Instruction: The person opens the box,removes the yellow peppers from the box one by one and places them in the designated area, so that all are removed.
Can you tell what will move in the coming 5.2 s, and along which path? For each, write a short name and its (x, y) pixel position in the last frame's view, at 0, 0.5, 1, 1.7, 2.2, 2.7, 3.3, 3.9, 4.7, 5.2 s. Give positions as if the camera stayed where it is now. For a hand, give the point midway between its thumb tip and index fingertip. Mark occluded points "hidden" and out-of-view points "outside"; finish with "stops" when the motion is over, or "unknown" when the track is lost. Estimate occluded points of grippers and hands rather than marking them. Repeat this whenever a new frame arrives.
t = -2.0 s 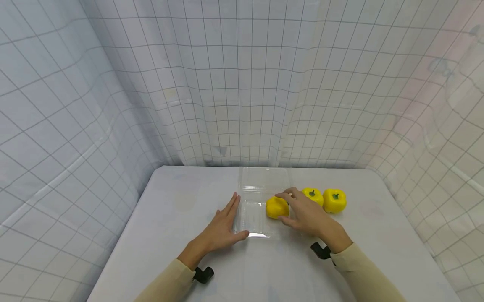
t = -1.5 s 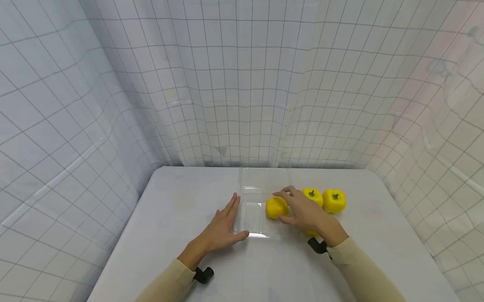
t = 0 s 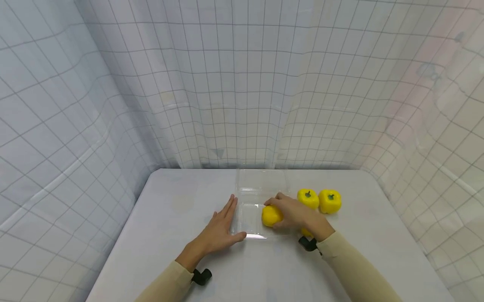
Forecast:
yellow bell pepper: (273, 216) (271, 216) (274, 214) (279, 214) (284, 212) (291, 209) (302, 207) (311, 203) (329, 203) (335, 206)
right hand: (261, 216) (260, 216) (261, 212) (269, 212) (275, 210) (281, 207) (291, 204) (304, 203) (320, 204) (326, 206)

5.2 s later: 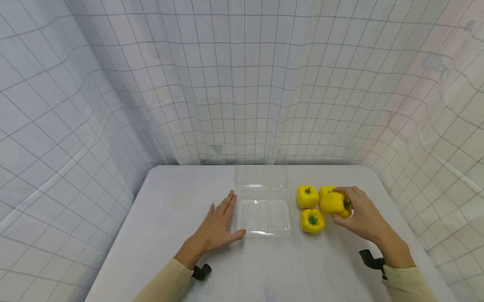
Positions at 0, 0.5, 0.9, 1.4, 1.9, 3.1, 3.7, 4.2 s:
yellow bell pepper: (336, 204) (341, 208) (342, 212) (339, 216) (338, 218) stops
right hand: (326, 204) (330, 207) (331, 212) (328, 217) (327, 220) stops

